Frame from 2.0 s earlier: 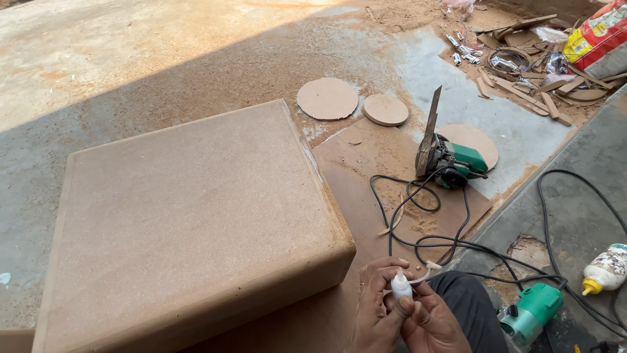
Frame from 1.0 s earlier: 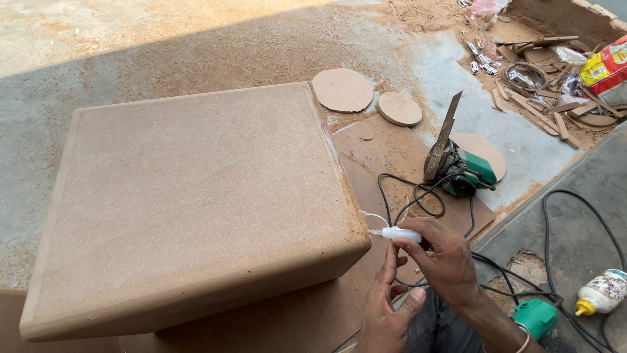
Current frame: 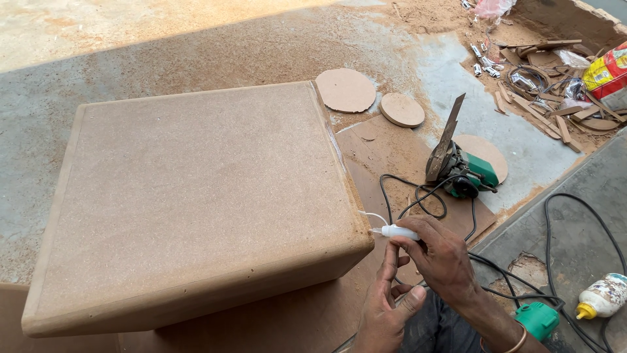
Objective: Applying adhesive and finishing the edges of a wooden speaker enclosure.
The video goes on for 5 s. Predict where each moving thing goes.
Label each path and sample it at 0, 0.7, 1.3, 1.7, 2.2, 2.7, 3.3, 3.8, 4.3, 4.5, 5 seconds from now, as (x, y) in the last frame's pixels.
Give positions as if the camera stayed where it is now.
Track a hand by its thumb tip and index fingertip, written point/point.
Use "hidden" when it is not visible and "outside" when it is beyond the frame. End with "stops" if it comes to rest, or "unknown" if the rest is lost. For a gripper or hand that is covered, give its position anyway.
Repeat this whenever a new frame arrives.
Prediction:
small white glue bottle: (400, 232) (398, 233) (398, 232) (399, 235) (397, 238) (418, 254) (381, 296) (312, 268) (259, 260) (247, 271) (250, 280)
left hand: (421, 285)/(394, 244) (423, 288)/(395, 245) (422, 287)/(393, 244) (424, 289)/(396, 246) (429, 296)/(395, 247) (434, 297)/(402, 259) (393, 305)/(378, 287) (322, 269)/(300, 255) (275, 264)/(262, 253) (264, 276)/(251, 262) (263, 286)/(246, 269)
right hand: (396, 239)/(401, 223) (396, 241)/(400, 224) (395, 239)/(401, 224) (396, 242)/(402, 225) (396, 246)/(400, 229) (423, 262)/(424, 247) (447, 235)/(444, 230) (418, 230)/(417, 230) (380, 222)/(377, 217) (368, 229)/(366, 222) (369, 231)/(364, 222)

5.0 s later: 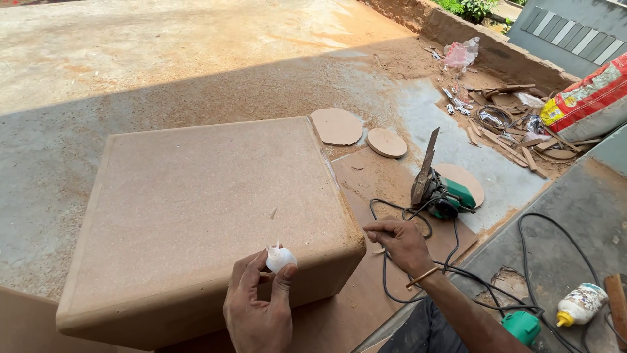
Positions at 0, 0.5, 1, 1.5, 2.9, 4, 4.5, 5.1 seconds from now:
small white glue bottle: (281, 260) (284, 260) (286, 257) (291, 261) (296, 263) (253, 269) (277, 241) (264, 252)
left hand: (293, 262)/(277, 253) (298, 262)/(282, 249) (298, 261)/(283, 250) (302, 264)/(287, 254) (308, 268)/(293, 254) (269, 270)/(249, 260) (290, 244)/(277, 236) (277, 256)/(265, 248)
right hand: (371, 234)/(366, 227) (366, 233)/(360, 228) (384, 247)/(358, 230) (386, 251)/(353, 241) (381, 239)/(340, 230) (403, 259)/(407, 249) (399, 232)/(397, 230) (392, 235)/(387, 224)

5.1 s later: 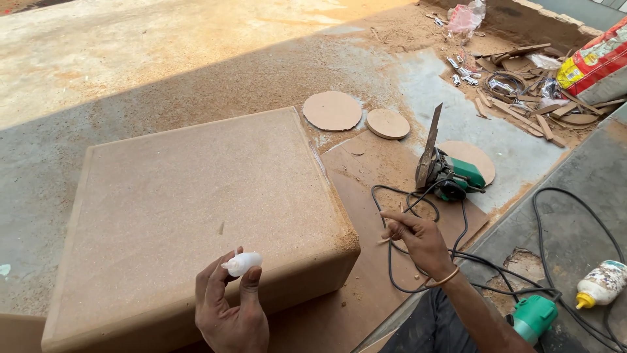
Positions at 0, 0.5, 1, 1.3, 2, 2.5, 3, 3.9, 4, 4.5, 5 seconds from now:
small white glue bottle: (243, 263) (246, 264) (250, 264) (254, 265) (257, 263) (343, 270) (441, 264) (456, 264) (457, 265) (440, 254) (411, 231)
left hand: (257, 266)/(245, 258) (260, 267)/(247, 258) (264, 267)/(252, 258) (268, 268)/(254, 256) (271, 268)/(258, 257) (354, 277)/(337, 262) (372, 279)/(359, 248) (356, 238)/(321, 184) (355, 229)/(318, 182) (344, 216)/(308, 183) (325, 203)/(300, 182)
right hand: (388, 227)/(383, 215) (381, 245)/(352, 228) (388, 233)/(391, 209) (336, 291)/(331, 258) (364, 260)/(351, 225) (392, 266)/(380, 250) (452, 266)/(437, 251) (469, 267)/(453, 250) (471, 268)/(455, 251) (453, 257)/(438, 241) (418, 237)/(412, 220)

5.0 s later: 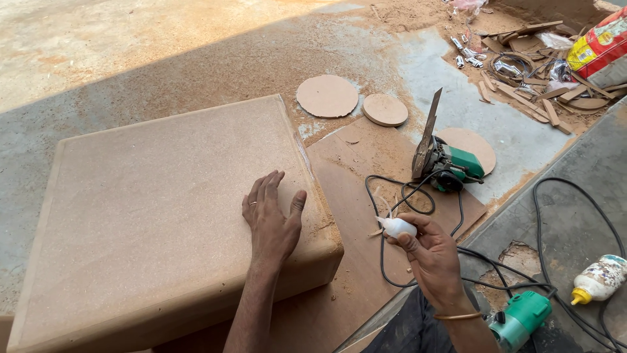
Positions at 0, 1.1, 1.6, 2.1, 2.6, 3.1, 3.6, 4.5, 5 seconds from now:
small white glue bottle: (398, 227) (359, 223) (356, 219) (352, 212) (348, 204) (341, 193) (335, 183) (369, 271) (369, 305)
left hand: (307, 198)/(282, 177) (289, 199)/(277, 185) (287, 199)/(277, 185) (286, 198)/(276, 185) (286, 197)/(277, 184) (285, 196)/(277, 184) (285, 196)/(276, 184) (378, 275)/(370, 262) (368, 302)/(361, 287)
right hand: (404, 235)/(400, 216) (369, 222)/(358, 213) (367, 219)/(356, 211) (360, 212)/(351, 204) (356, 202)/(348, 196) (352, 191)/(341, 186) (347, 178)/(336, 175) (405, 238)/(403, 230) (402, 213)/(404, 207)

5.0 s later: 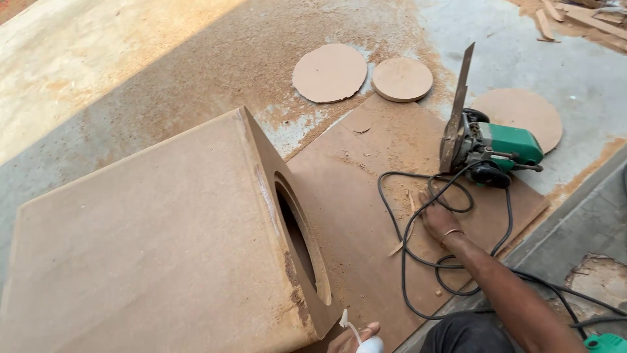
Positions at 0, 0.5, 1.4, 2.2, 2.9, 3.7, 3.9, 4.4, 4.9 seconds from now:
small white glue bottle: (370, 346) outside outside (157, 343) outside outside outside outside outside
left hand: (369, 343)/(361, 323) outside/(178, 347) outside (164, 352)/(156, 336) outside/(156, 339) outside/(165, 338) outside/(164, 339) outside/(169, 345) outside
right hand: (421, 213)/(424, 203) (356, 213)/(352, 211) (308, 295)/(301, 259) (319, 282)/(258, 265) (378, 278)/(379, 272) (356, 280)/(364, 276) (352, 279)/(356, 279) (353, 279)/(355, 278) (457, 230)/(454, 225)

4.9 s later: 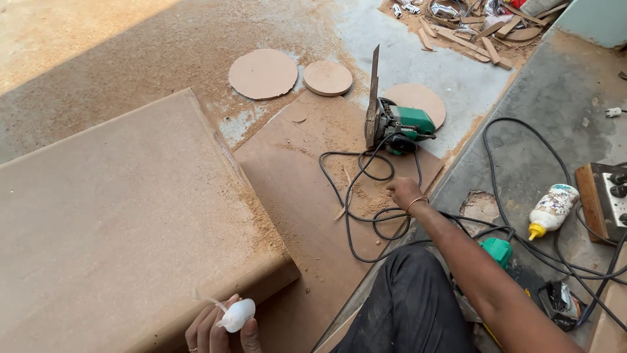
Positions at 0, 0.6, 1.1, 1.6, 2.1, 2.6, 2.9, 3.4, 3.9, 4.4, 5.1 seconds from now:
small white glue bottle: (237, 315) (245, 305) (243, 318) (262, 314) (286, 303) (340, 257) (326, 250) (321, 247) (317, 248) stops
left hand: (250, 314)/(236, 305) (256, 303)/(241, 292) (250, 326)/(238, 313) (269, 323)/(259, 306) (294, 311)/(280, 296) (348, 307)/(319, 269) (339, 309)/(314, 258) (328, 304)/(317, 256) (325, 303)/(317, 256) (325, 308)/(317, 257) (321, 308)/(316, 255)
right hand: (388, 188)/(386, 185) (349, 198)/(350, 199) (282, 247)/(281, 237) (305, 261)/(293, 236) (315, 278)/(311, 245) (346, 267)/(343, 246) (327, 260)/(327, 236) (319, 256)/(318, 233) (314, 258)/(312, 234) stops

